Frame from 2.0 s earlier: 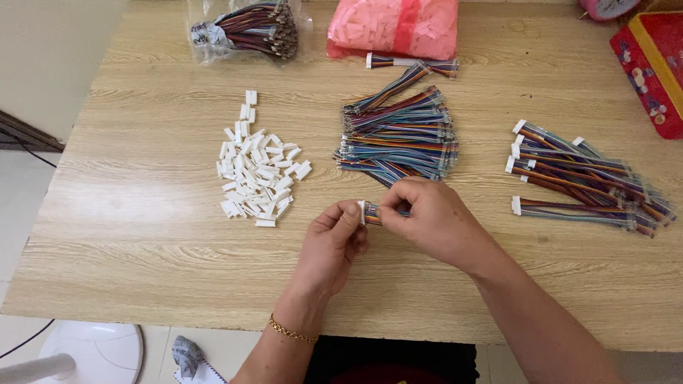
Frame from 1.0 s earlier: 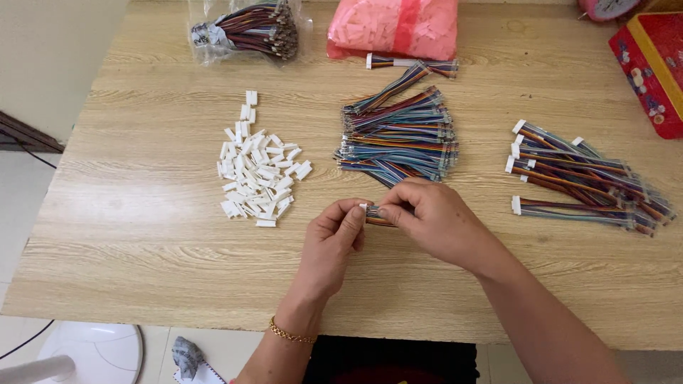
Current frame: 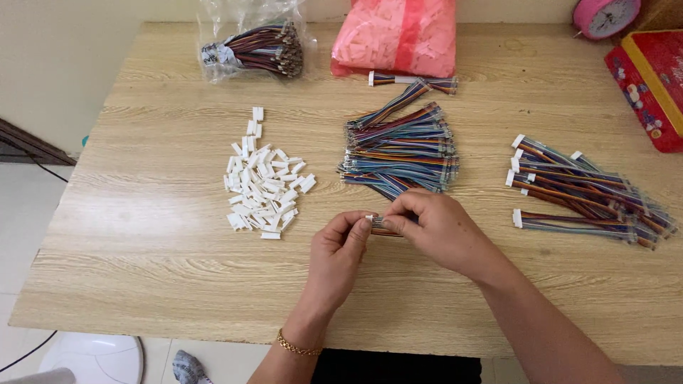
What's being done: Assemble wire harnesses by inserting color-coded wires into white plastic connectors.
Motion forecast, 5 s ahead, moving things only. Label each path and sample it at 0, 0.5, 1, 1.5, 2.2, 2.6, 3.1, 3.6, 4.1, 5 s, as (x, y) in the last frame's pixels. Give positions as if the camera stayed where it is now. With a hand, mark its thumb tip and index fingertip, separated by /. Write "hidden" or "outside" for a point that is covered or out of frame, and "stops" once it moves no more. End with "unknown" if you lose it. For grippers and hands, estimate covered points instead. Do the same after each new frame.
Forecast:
multicolored wire harness with white connector: (384, 226) (384, 225) (383, 226) (384, 234) (386, 247) (366, 256) (362, 261) (375, 245) (380, 233) (379, 235)
left hand: (367, 222)/(375, 220) (367, 221)/(372, 219) (367, 220)/(375, 221) (366, 228)/(375, 227) (368, 239)/(377, 237) (345, 246)/(356, 246) (341, 250)/(352, 260) (346, 232)/(354, 243) (350, 221)/(361, 235) (349, 227)/(357, 238)
right hand: (384, 223)/(389, 220) (382, 219)/(390, 215) (383, 220)/(389, 217) (383, 225)/(388, 227) (380, 235)/(388, 236) (363, 264)/(374, 257) (357, 269)/(370, 263) (379, 252)/(385, 237) (389, 244)/(397, 233) (385, 234)/(393, 223)

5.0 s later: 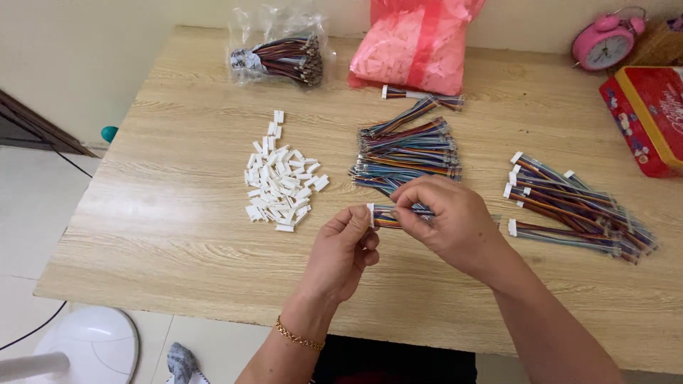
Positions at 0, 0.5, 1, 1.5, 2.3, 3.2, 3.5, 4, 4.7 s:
multicolored wire harness with white connector: (391, 217) (392, 217) (386, 218) (387, 222) (383, 225) (385, 227) (383, 226) (381, 227) (379, 230)
left hand: (362, 208)/(369, 220) (365, 207)/(372, 221) (364, 209)/(372, 223) (371, 218)/(378, 218) (362, 215)/(369, 226) (361, 216)/(367, 228) (359, 215)/(366, 225) (365, 221)/(370, 229) (366, 223)/(373, 224)
right hand: (397, 214)/(404, 204) (399, 216)/(407, 208) (391, 215)/(396, 211) (390, 224)/(394, 219) (385, 223)/(387, 224) (385, 221)/(384, 222) (382, 224)/(382, 225) stops

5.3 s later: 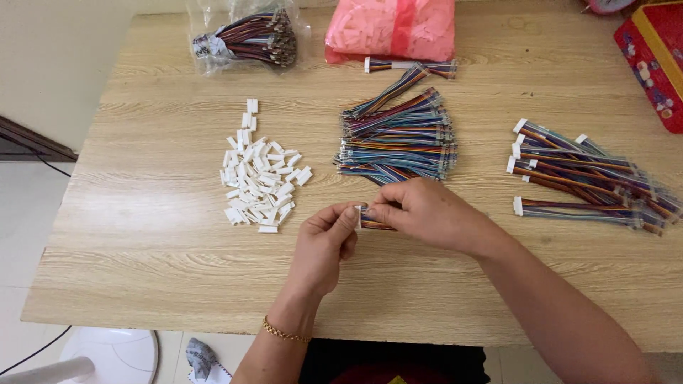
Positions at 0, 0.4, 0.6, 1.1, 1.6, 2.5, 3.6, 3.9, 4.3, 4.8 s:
multicolored wire harness with white connector: (375, 220) (377, 220) (385, 219) (551, 157) hidden hidden hidden hidden hidden hidden
wire harness with white label band: (408, 65) (408, 65) (408, 65) (408, 65) (408, 65) (408, 65) (398, 67) (403, 62) (402, 62) (377, 43)
multicolored wire bundle with loose ends: (387, 93) (387, 93) (387, 93) (387, 93) (387, 93) (385, 87) (389, 75) (395, 70) (412, 87) (403, 76)
left hand: (354, 210)/(365, 212) (351, 208)/(362, 209) (351, 207)/(362, 207) (347, 216)/(352, 204) (356, 224)/(361, 215) (359, 234)/(363, 224) (364, 249)/(368, 240) (364, 247)/(368, 237) (381, 85)/(374, 46) (364, 63)/(366, 59)
right hand: (372, 214)/(378, 215) (377, 211)/(389, 217) (395, 221)/(398, 221) (546, 157)/(554, 145) (428, 76)/(425, 69) (418, 87)/(416, 71) (426, 62)/(421, 59) (425, 66)/(421, 51) (423, 79)/(410, 55) (426, 60)/(412, 6)

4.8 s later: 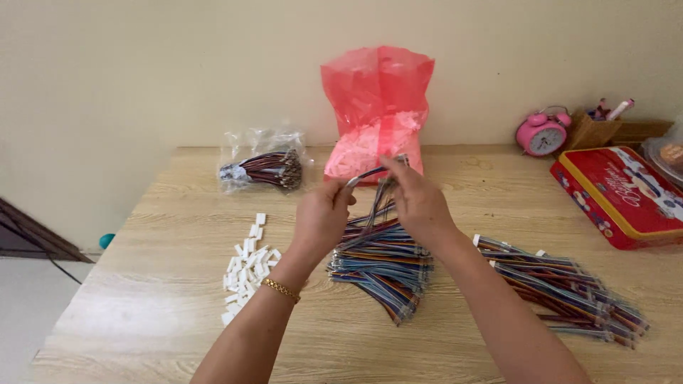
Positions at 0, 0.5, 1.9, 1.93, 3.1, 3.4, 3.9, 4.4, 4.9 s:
wire harness with white label band: (361, 177) (341, 176) (306, 198) stops
multicolored wire bundle with loose ends: (379, 199) (358, 212) (373, 191) (371, 192) (320, 266) (322, 265) (342, 269) (342, 265) (349, 256)
left hand: (351, 190)/(353, 187) (334, 184)/(341, 189) (348, 205)/(348, 194) (353, 220)/(355, 212) (349, 276)/(356, 281) (343, 271)/(353, 277) (300, 259)/(309, 259) (323, 263)/(328, 279) (322, 265)/(331, 273)
right hand: (394, 190)/(382, 160) (357, 197)/(358, 187) (398, 173)/(400, 171) (398, 175)/(401, 172) (369, 275)/(364, 280) (372, 274)/(366, 280) (391, 276)/(387, 280) (354, 278)/(354, 261) (334, 269)/(327, 266)

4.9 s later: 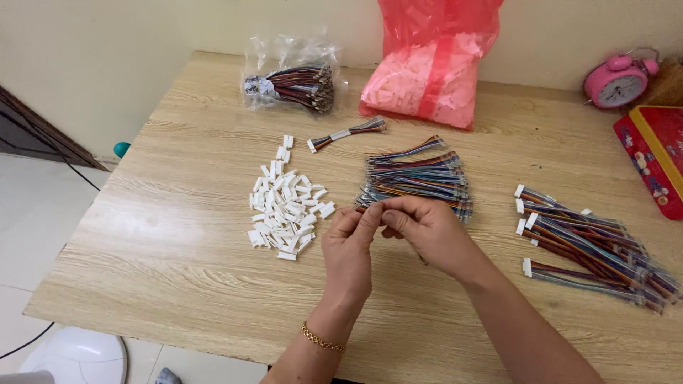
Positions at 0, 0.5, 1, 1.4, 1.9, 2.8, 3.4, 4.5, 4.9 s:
multicolored wire bundle with loose ends: (403, 203) (405, 201) (407, 201) (415, 201) (420, 201) (433, 201) (430, 202) stops
left hand: (375, 209)/(382, 218) (377, 211)/(383, 214) (389, 218)/(394, 212) (386, 216)/(390, 216) (386, 217)/(389, 214) (386, 219)/(390, 217) (386, 217)/(393, 216) (360, 212)/(386, 217) (381, 220)/(387, 221)
right hand: (386, 214)/(376, 210) (392, 222)/(390, 218) (394, 222)/(391, 224) (397, 223)/(395, 225) (402, 223)/(400, 230) (401, 223)/(402, 225) (400, 224)/(398, 227) (400, 225)/(399, 233) (397, 229)/(393, 233)

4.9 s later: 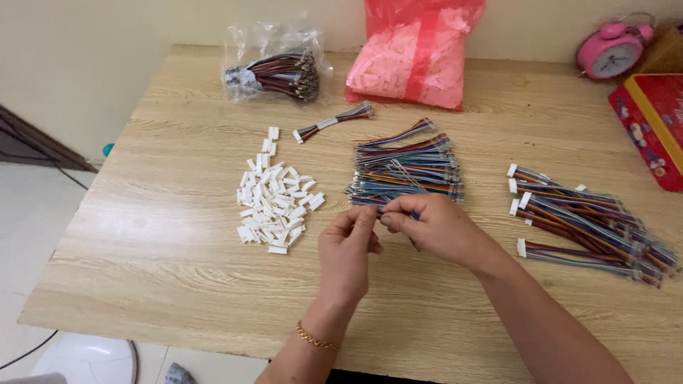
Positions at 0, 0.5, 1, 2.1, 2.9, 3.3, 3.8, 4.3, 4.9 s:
multicolored wire bundle with loose ends: (414, 190) (409, 193) (417, 195) (424, 200) (437, 204) stops
left hand: (369, 209)/(375, 210) (346, 204)/(344, 196) (320, 205)/(315, 204) (352, 209)/(364, 210) (355, 214)/(367, 212) (356, 213)/(366, 213) (359, 215)/(368, 212) (359, 217)/(367, 212) (359, 214)/(366, 206)
right hand: (386, 217)/(382, 222) (385, 216)/(387, 224) (388, 217)/(388, 223) (380, 228)/(388, 230) stops

